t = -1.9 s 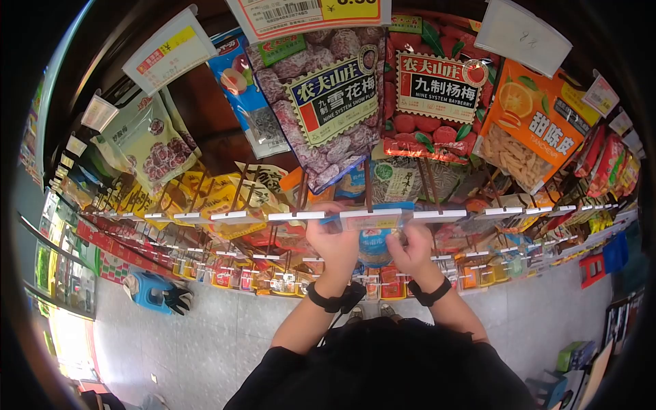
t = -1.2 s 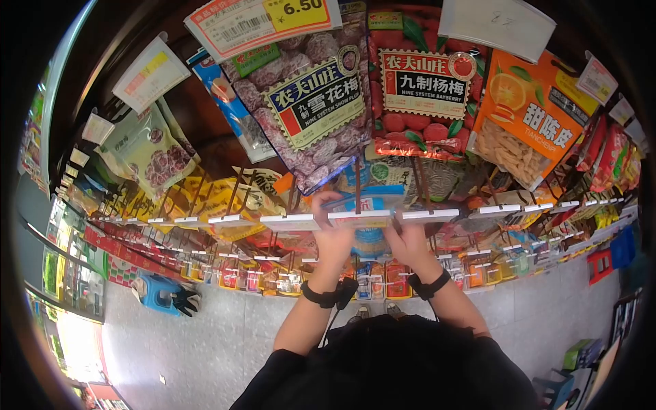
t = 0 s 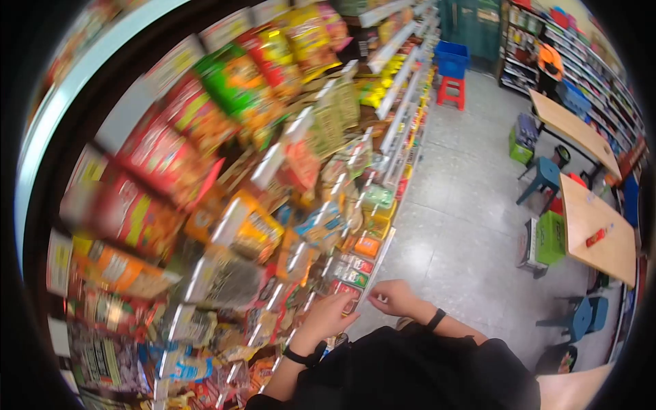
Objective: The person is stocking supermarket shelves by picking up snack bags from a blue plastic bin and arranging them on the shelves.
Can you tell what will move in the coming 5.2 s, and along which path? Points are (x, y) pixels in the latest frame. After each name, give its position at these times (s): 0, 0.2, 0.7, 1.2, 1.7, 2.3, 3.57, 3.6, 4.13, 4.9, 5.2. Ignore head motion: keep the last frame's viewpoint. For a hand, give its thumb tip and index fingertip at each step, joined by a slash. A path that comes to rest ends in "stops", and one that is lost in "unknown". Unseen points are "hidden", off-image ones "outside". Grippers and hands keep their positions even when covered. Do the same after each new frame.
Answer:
green sunflower seed bag: hidden hidden hidden hidden hidden hidden (450, 31) (450, 31) (454, 48) (472, 32) (484, 42)
left hand: (360, 315)/(356, 298) (444, 253)/(443, 238) (459, 167)/(456, 162) (474, 91)/(474, 89) (480, 66)/(478, 64) (462, 44)/(460, 44) (455, 27)/(454, 27) (454, 26)/(453, 26) (461, 30)/(461, 30) (476, 34)/(470, 33) (487, 45)/(485, 45)
right hand: (371, 300)/(373, 298) (447, 254)/(449, 254) (473, 170)/(474, 171) (478, 111)/(483, 113) (492, 73)/(495, 74) (472, 49)/(474, 49) (458, 32)/(458, 33) (457, 33)/(457, 34) (459, 49)/(458, 50) (471, 25)/(471, 26) (479, 35)/(481, 35)

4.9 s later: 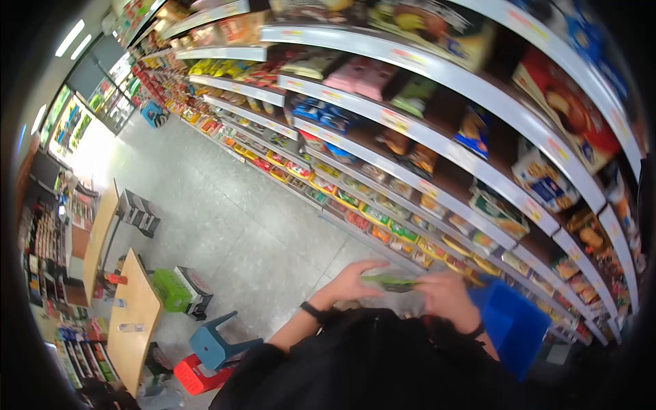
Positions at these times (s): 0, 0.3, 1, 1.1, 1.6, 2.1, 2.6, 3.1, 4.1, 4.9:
green sunflower seed bag: (391, 281) (269, 248) (195, 153) (187, 148) (158, 137) (146, 122) (136, 104) (137, 92) (155, 59) (157, 54)
left hand: (380, 294)/(386, 263) (270, 256)/(271, 247) (195, 165)/(195, 162) (189, 159)/(187, 155) (160, 147)/(160, 144) (147, 130)/(148, 128) (137, 112)/(137, 111) (138, 96)/(138, 97) (156, 68)/(159, 66) (159, 63)/(162, 61)
right hand: (427, 292)/(417, 288) (291, 242)/(283, 242) (206, 152)/(204, 152) (199, 147)/(197, 147) (165, 135)/(165, 135) (152, 121)/(152, 121) (142, 106)/(142, 106) (142, 92)/(143, 92) (159, 57)/(160, 57) (160, 53)/(161, 52)

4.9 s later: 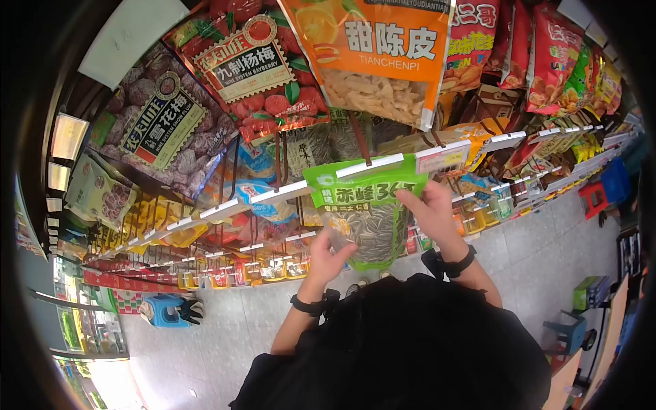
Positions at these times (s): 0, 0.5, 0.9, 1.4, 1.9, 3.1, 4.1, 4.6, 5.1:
green sunflower seed bag: (369, 212) (361, 193) (353, 178) (347, 167) (360, 170) (360, 170) (360, 170) (360, 170) hidden
left hand: (355, 247)/(348, 232) (355, 228)/(346, 222) (341, 211)/(334, 204) (333, 192)/(322, 180) (343, 200)/(334, 189) (366, 245)/(366, 241) (561, 160)/(552, 136) (557, 164)/(558, 155) (587, 204)/(586, 198)
right hand: (398, 194)/(394, 185) (393, 180)/(395, 176) (388, 192)/(394, 179) (423, 184)/(440, 188) (436, 163)/(435, 158) (413, 191)/(441, 174) (568, 242)/(566, 248) (581, 229)/(580, 234) (601, 205)/(601, 209)

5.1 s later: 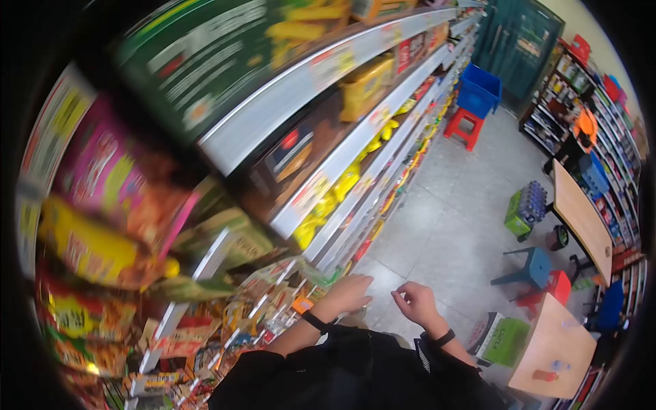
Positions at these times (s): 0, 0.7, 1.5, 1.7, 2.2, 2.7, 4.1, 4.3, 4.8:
left hand: (368, 299)/(368, 283) (507, 193)/(507, 186) (581, 114)/(589, 121) (573, 97)/(575, 104) (564, 84)/(565, 86) (548, 65)/(551, 67) (476, 50)/(470, 47) (476, 49)/(470, 49) (474, 52)/(471, 53)
right hand: (393, 294)/(399, 296) (515, 217)/(516, 220) (533, 135)/(534, 137) (531, 117)/(533, 119) (524, 95)/(525, 97) (515, 77)/(515, 78) (478, 46)/(474, 41) (481, 46)/(476, 40) (482, 41)/(477, 38)

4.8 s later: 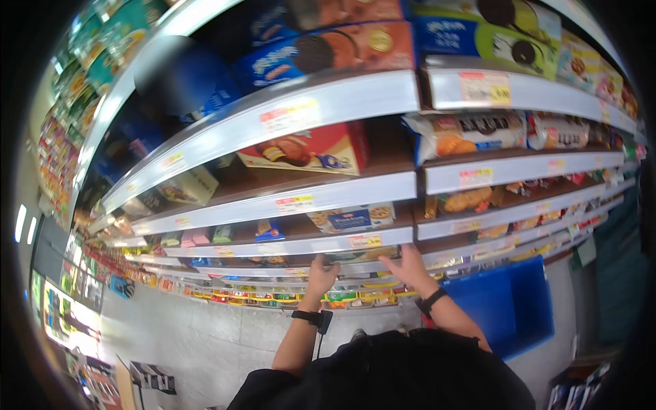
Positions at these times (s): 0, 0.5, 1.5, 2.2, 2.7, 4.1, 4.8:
cream Franzzi biscuit pack: (161, 239) (161, 239) (161, 239) (161, 239) (161, 239) (178, 234) (177, 237)
left hand: (338, 264)/(329, 260) (321, 302)/(315, 288) (188, 263)/(174, 244) (182, 260)/(173, 245) (179, 257)/(173, 243) (169, 239)/(170, 228) (167, 242)/(169, 229)
right hand: (381, 259)/(393, 239) (390, 294)/(395, 286) (181, 262)/(177, 244) (183, 257)/(183, 246) (185, 247)/(184, 237) (158, 235)/(160, 231) (162, 241)/(162, 234)

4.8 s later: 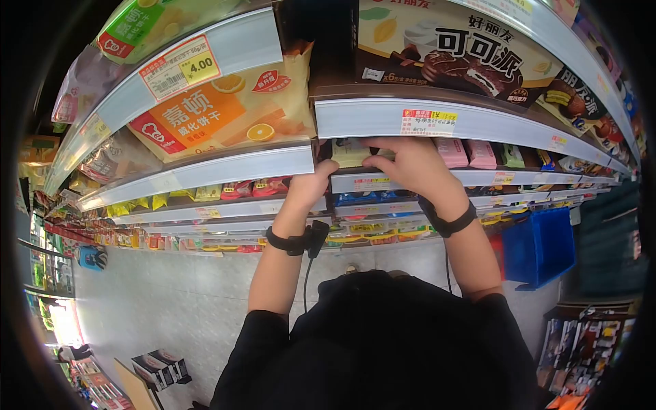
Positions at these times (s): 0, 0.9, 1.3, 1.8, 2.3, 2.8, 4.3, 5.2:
cream Franzzi biscuit pack: (387, 154) (383, 152) (386, 152) (390, 151) (394, 150) (396, 150) (447, 196) (451, 200)
cream Franzzi biscuit pack: (350, 154) (350, 155) (352, 155) (352, 166) (359, 157) (365, 155) (417, 138) (417, 138)
left hand: (332, 166)/(325, 134) (328, 172)/(333, 168) (341, 175)/(341, 167) (344, 190)/(343, 176) (354, 189)/(360, 171) (359, 186)/(360, 158) (453, 232)/(454, 183) (453, 228)/(450, 192)
right hand: (367, 162)/(364, 144) (376, 160)/(364, 152) (369, 162)/(370, 153) (369, 170)/(364, 158) (405, 154)/(398, 138) (401, 166)/(399, 151) (460, 255)/(492, 239) (470, 183)/(460, 167)

